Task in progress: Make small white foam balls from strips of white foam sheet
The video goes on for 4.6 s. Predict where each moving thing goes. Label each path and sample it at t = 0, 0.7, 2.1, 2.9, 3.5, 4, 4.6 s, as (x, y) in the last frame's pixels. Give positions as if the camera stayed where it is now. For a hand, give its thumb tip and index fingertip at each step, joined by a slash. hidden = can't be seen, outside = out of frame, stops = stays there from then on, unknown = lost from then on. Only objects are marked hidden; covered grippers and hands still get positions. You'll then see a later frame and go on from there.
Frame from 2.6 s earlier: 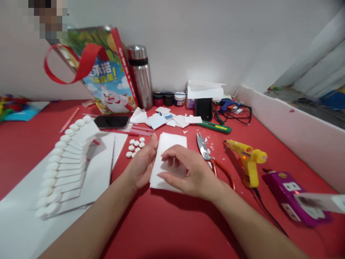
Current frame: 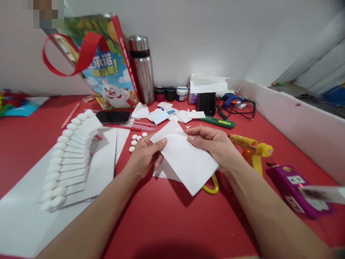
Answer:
thin white sheet strip: (184, 156) (183, 156) (187, 163) (190, 156) (192, 155) (194, 167) (190, 152)
left hand: (169, 140)/(166, 145) (166, 140)/(169, 133) (175, 146)/(175, 140) (169, 143)/(173, 137) (168, 144)/(171, 139) (176, 151)/(179, 145) (167, 144)/(172, 139)
right hand: (185, 139)/(183, 134) (183, 144)/(178, 133) (180, 147)/(177, 145) (186, 147)/(180, 139) (204, 125)/(189, 127) (179, 159)/(171, 155) (183, 152)/(175, 142)

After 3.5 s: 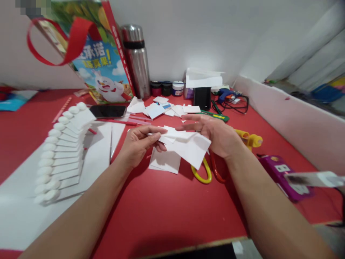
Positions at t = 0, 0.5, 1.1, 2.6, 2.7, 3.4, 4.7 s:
thin white sheet strip: (187, 145) (188, 157) (184, 143) (193, 155) (193, 155) (197, 163) (184, 153)
left hand: (164, 136)/(166, 131) (171, 143)/(174, 138) (162, 136)/(168, 131) (173, 148)/(172, 154) (174, 149)/(171, 155) (170, 147)/(169, 151) (166, 140)/(167, 151)
right hand: (198, 117)/(184, 119) (174, 150)/(166, 147) (178, 143)/(171, 134) (174, 147)/(178, 155) (173, 148)/(177, 156) (175, 143)/(179, 148) (175, 143)/(176, 150)

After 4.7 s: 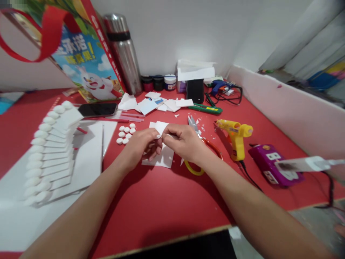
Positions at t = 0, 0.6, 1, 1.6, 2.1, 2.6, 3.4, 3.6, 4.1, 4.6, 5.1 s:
thin white sheet strip: (175, 147) (173, 147) (181, 162) (177, 154) (177, 155) (177, 157) (171, 155) (172, 155) (176, 152) stops
left hand: (157, 135)/(158, 146) (160, 138)/(157, 146) (158, 140)/(158, 145) (162, 133)/(165, 134) (158, 135)/(161, 134) (161, 140)/(167, 130) (160, 136)/(164, 134) (161, 136)/(163, 135) (159, 136)/(156, 134) stops
right hand: (166, 137)/(168, 144) (163, 140)/(169, 146) (166, 137)/(169, 146) (165, 131)/(165, 140) (160, 134)/(164, 140) (163, 132)/(167, 138) (160, 134)/(165, 140) (163, 123)/(164, 135) (170, 127)/(170, 126) (169, 128)/(170, 129) (168, 126)/(168, 128)

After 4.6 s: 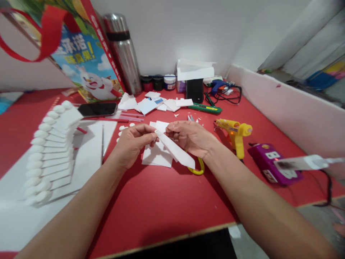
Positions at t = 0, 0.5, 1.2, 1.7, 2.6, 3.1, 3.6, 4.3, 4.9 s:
thin white sheet strip: (176, 150) (177, 150) (179, 149) (179, 151) (176, 154) (178, 153) (179, 151) (167, 133) (177, 150)
left hand: (159, 135)/(157, 134) (160, 136)/(158, 134) (163, 136)/(160, 136) (162, 136)/(161, 136) (160, 134)/(165, 134) (160, 134)/(164, 134) (160, 134)/(165, 134) (158, 131)/(158, 130) (160, 134)/(161, 133)
right hand: (169, 128)/(170, 129) (167, 125)/(168, 127) (160, 134)/(162, 139) (160, 133)/(163, 136) (162, 133)/(163, 136) (162, 133)/(163, 135) (162, 133)/(166, 136) (160, 131)/(160, 134) (164, 130)/(159, 140)

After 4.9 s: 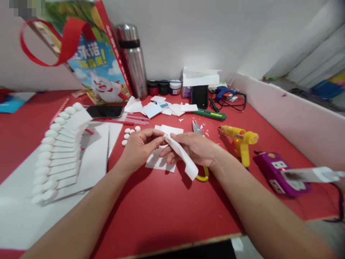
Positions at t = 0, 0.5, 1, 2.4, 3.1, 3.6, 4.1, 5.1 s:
thin white sheet strip: (182, 155) (183, 150) (175, 151) (177, 151) (169, 139) (167, 135) (167, 137) (174, 142)
right hand: (170, 134)/(165, 144) (166, 138)/(170, 146) (168, 136)/(167, 145) (164, 138)/(158, 134) (166, 135)/(171, 146) (167, 136)/(172, 148) (168, 138)/(170, 147) (167, 136)/(173, 146)

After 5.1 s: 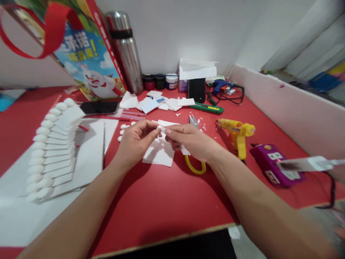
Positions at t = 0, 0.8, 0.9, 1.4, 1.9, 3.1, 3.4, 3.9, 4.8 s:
thin white sheet strip: (170, 136) (163, 129) (163, 128) (164, 129) (163, 129) (164, 127) (165, 126) (163, 129) (167, 125)
left hand: (162, 130)/(160, 129) (161, 130)/(162, 128) (162, 132)/(164, 129) (166, 131)/(167, 125) (165, 130)/(168, 128) (164, 128)/(165, 124) (164, 131)/(169, 123) (163, 130)/(166, 126) (164, 131)/(169, 125)
right hand: (162, 130)/(169, 140) (165, 131)/(170, 144) (165, 131)/(169, 143) (167, 131)/(169, 141) (166, 131)/(166, 140) (167, 128)/(166, 134) (168, 127)/(167, 135) (165, 129)/(165, 137) (168, 128)/(168, 136)

